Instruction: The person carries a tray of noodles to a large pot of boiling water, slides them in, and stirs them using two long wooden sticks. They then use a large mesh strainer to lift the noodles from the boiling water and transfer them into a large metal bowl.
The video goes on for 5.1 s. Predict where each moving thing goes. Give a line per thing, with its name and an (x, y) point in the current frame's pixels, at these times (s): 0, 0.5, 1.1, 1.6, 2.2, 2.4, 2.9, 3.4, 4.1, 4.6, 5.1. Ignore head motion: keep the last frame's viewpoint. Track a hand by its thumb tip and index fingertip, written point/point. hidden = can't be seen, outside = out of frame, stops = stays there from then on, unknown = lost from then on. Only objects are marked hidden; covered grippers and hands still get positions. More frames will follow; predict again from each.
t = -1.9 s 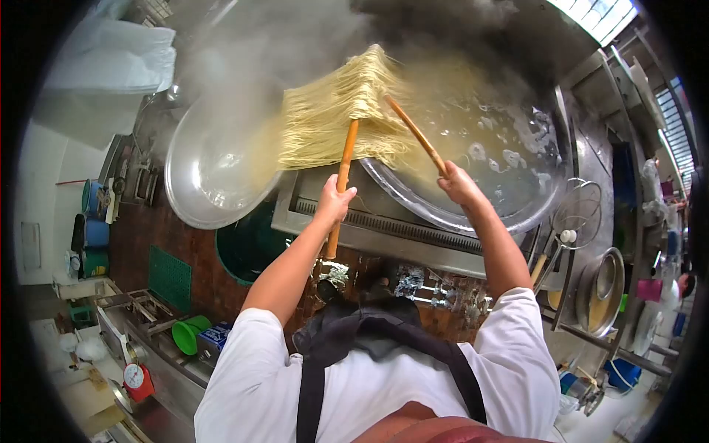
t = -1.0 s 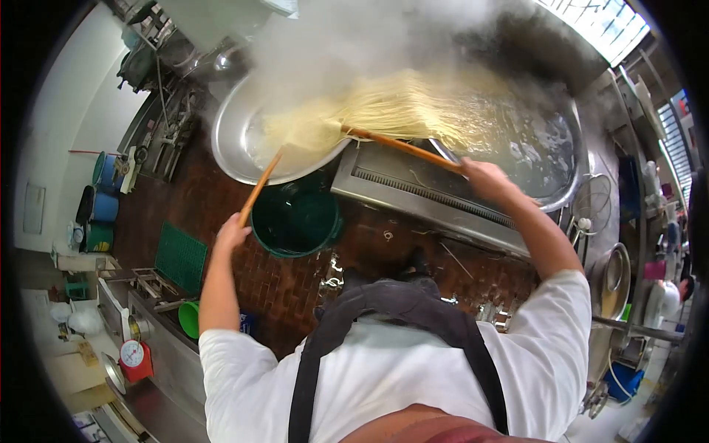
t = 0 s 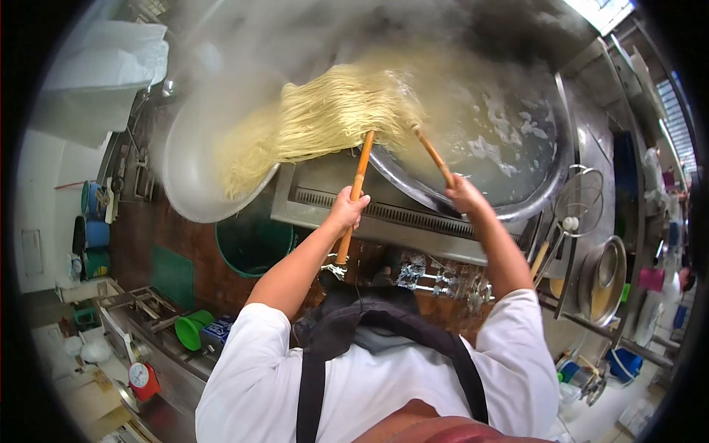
long wooden stick: (359, 179) (223, 209) (187, 238) (339, 186) (387, 132) (370, 138) (201, 202) (201, 227) (360, 192) (340, 159) (188, 211)
long wooden stick: (440, 164) (290, 180) (345, 182) (558, 139) (479, 116) (450, 123) (293, 183) (348, 186) (515, 154) (419, 158) (242, 203)
batch of yellow noodles: (332, 113) (260, 135) (280, 146) (341, 103) (343, 105) (345, 101) (285, 116) (324, 119) (324, 119) (335, 111) (267, 131)
left hand: (369, 196)/(362, 196) (236, 221)/(235, 217) (182, 283)/(176, 270) (323, 246)/(321, 240) (397, 152)/(390, 147) (379, 163)/(371, 155) (215, 238)/(211, 225) (193, 280)/(187, 265) (361, 227)/(352, 232) (353, 192)/(345, 188) (201, 220)/(203, 224)
right hand: (446, 192)/(449, 188) (289, 203)/(296, 195) (388, 201)/(389, 191) (572, 156)/(569, 151) (495, 134)/(493, 130) (469, 154)/(470, 148) (307, 211)/(312, 196) (383, 201)/(384, 196) (532, 169)/(530, 165) (422, 186)/(428, 179) (241, 217)/(247, 202)

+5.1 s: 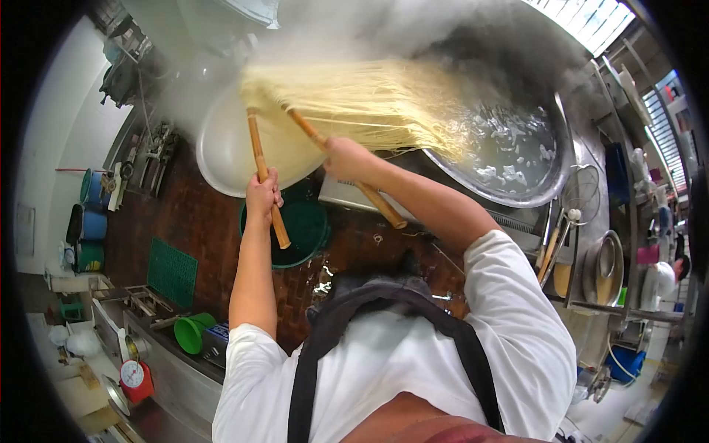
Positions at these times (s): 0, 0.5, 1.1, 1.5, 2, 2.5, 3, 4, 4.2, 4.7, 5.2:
long wooden stick: (259, 157) (203, 199) (450, 131) (429, 121) (287, 148) (222, 202) (367, 202) (267, 186) (268, 202) (247, 189) (379, 142)
long wooden stick: (330, 151) (501, 140) (518, 119) (476, 127) (395, 129) (417, 147) (523, 172) (305, 167) (322, 173) (526, 147) (461, 143)
batch of yellow noodles: (338, 105) (381, 102) (383, 111) (378, 109) (343, 100) (350, 122) (350, 122) (303, 118) (299, 130) (352, 111) (355, 111)
left hand: (274, 167)/(273, 174) (175, 277)/(169, 257) (458, 145)/(452, 147) (438, 150)/(429, 146) (306, 176)/(299, 172) (209, 257)/(200, 240) (333, 260)/(327, 248) (283, 203)/(280, 200) (283, 217)/(275, 213) (207, 279)/(201, 253) (386, 164)/(376, 157)
right hand: (328, 163)/(333, 152) (539, 169)/(540, 163) (527, 127)/(523, 125) (486, 149)/(488, 146) (400, 147)/(403, 140) (453, 156)/(451, 154) (546, 195)/(544, 192) (310, 190)/(317, 179) (350, 191)/(349, 186) (550, 184)/(550, 175) (475, 173)/(476, 167)

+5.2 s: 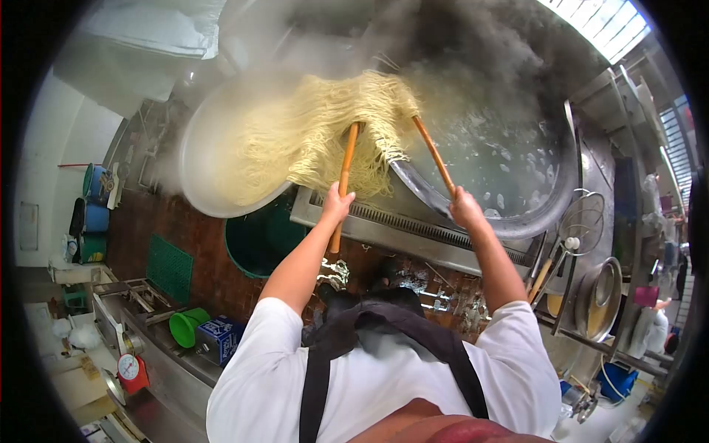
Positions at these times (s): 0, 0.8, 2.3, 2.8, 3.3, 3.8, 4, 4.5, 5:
long wooden stick: (347, 166) (230, 224) (237, 174) (175, 249) (343, 173) (228, 202) (200, 243) (236, 260) (242, 218)
long wooden stick: (441, 168) (313, 200) (286, 171) (475, 199) (432, 170) (309, 176) (376, 232) (365, 254) (307, 201)
batch of yellow noodles: (327, 127) (276, 149) (257, 149) (266, 159) (299, 140) (263, 147) (249, 165) (249, 165) (260, 146)
left hand: (353, 191)/(344, 183) (242, 246)/(236, 241) (255, 185)/(252, 186) (159, 322)/(152, 303) (354, 197)/(346, 196) (248, 220)/(243, 221) (193, 299)/(186, 282) (224, 308)/(218, 293) (252, 244)/(249, 234)
right hand: (454, 204)/(456, 196) (340, 219)/(340, 214) (315, 202)/(319, 192) (506, 250)/(509, 236) (445, 212)/(449, 204) (345, 207)/(343, 197) (414, 273)/(413, 259) (396, 315)/(400, 300) (328, 270)/(336, 263)

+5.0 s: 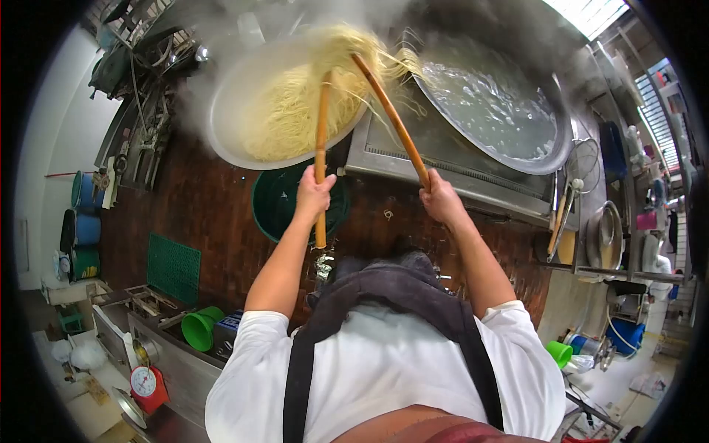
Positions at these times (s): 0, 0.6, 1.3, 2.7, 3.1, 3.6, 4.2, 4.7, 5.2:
long wooden stick: (321, 150) (342, 128) (322, 118) (266, 179) (382, 129) (572, 196) (578, 178) (583, 190) (583, 190)
long wooden stick: (399, 125) (421, 116) (365, 82) (446, 136) (492, 112) (616, 228) (600, 189) stops
batch of yellow noodles: (316, 94) (310, 99) (297, 105) (301, 96) stops
large metal-handled mesh strainer: (575, 193) (575, 193) (575, 193) (575, 193) (575, 193) (575, 193) (576, 185) (576, 194) (592, 201)
wooden-handled mesh strainer: (566, 190) (566, 190) (566, 190) (566, 190) (566, 190) (566, 190) (566, 190) (574, 188) (572, 155)
left hand: (334, 176)/(326, 168) (341, 177)/(335, 177) (324, 163)/(321, 169) (254, 236)/(255, 223) (383, 235)/(357, 204) (529, 222)/(523, 208) (547, 211)/(547, 189) (570, 227)/(559, 226) (565, 200)/(559, 200)
right hand: (423, 189)/(427, 184) (446, 162)/(446, 157) (390, 95)/(385, 90) (486, 220)/(490, 205) (511, 173)/(511, 172) (591, 260)/(585, 266) (568, 222)/(570, 226) (563, 230)/(557, 235) (587, 238)/(585, 244)

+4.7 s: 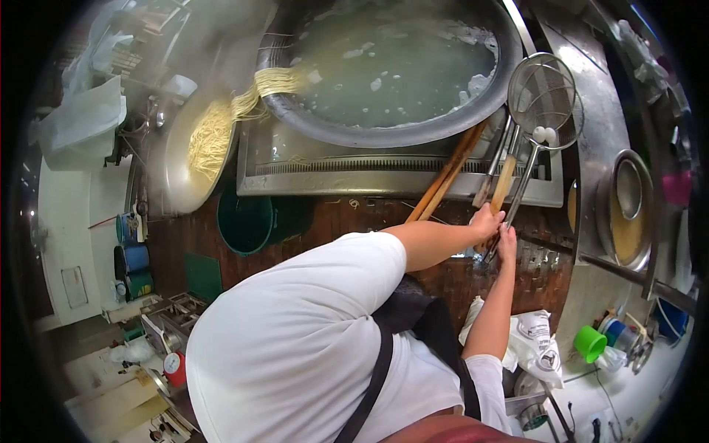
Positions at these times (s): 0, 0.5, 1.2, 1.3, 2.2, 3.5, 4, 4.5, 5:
large metal-handled mesh strainer: (535, 152) (541, 168) (570, 180) (564, 171) (555, 178) (168, 287) (156, 258) (409, 41) (404, 23)
wooden-handled mesh strainer: (513, 146) (471, 99) (506, 148) (507, 146) (526, 143) stops
left hand: (505, 214)/(491, 212) (461, 182)/(449, 184) (495, 215)/(485, 220) (495, 212)/(485, 217) (456, 259)/(455, 230) (198, 333)/(201, 325) (180, 300)/(189, 289) (221, 238)/(231, 233) (244, 192)/(253, 191)
right hand: (502, 217)/(498, 222) (513, 241)/(511, 249) (532, 256)/(529, 264) (524, 248)/(527, 255) (538, 255)/(552, 252) (203, 335)/(203, 328) (193, 316)/(196, 310) (392, 120)/(415, 118) (428, 51)/(431, 52)

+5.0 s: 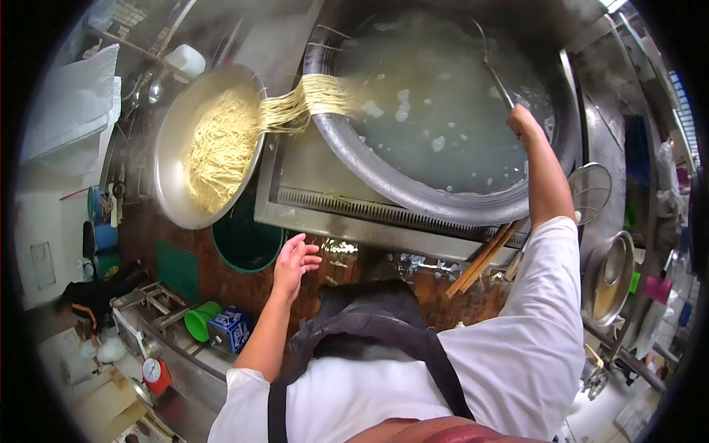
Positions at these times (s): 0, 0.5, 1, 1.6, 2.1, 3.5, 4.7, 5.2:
large metal-handled mesh strainer: (490, 69) (425, 129) (348, 160) (246, 113) (366, 131) (233, 143) (460, 167) (324, 185)
left hand: (301, 242)/(304, 236) (309, 240)/(313, 233) (277, 268)/(283, 256) (245, 273)/(252, 260) (254, 255)/(260, 247) (248, 257)/(255, 246) (262, 242)/(269, 229) (234, 270)/(240, 246)
right hand: (512, 117)/(512, 117) (453, 205)/(458, 201) (373, 249)/(381, 246) (318, 220)/(320, 200) (419, 238)/(418, 208) (309, 246)/(321, 231) (465, 241)/(466, 235) (343, 268)/(349, 266)

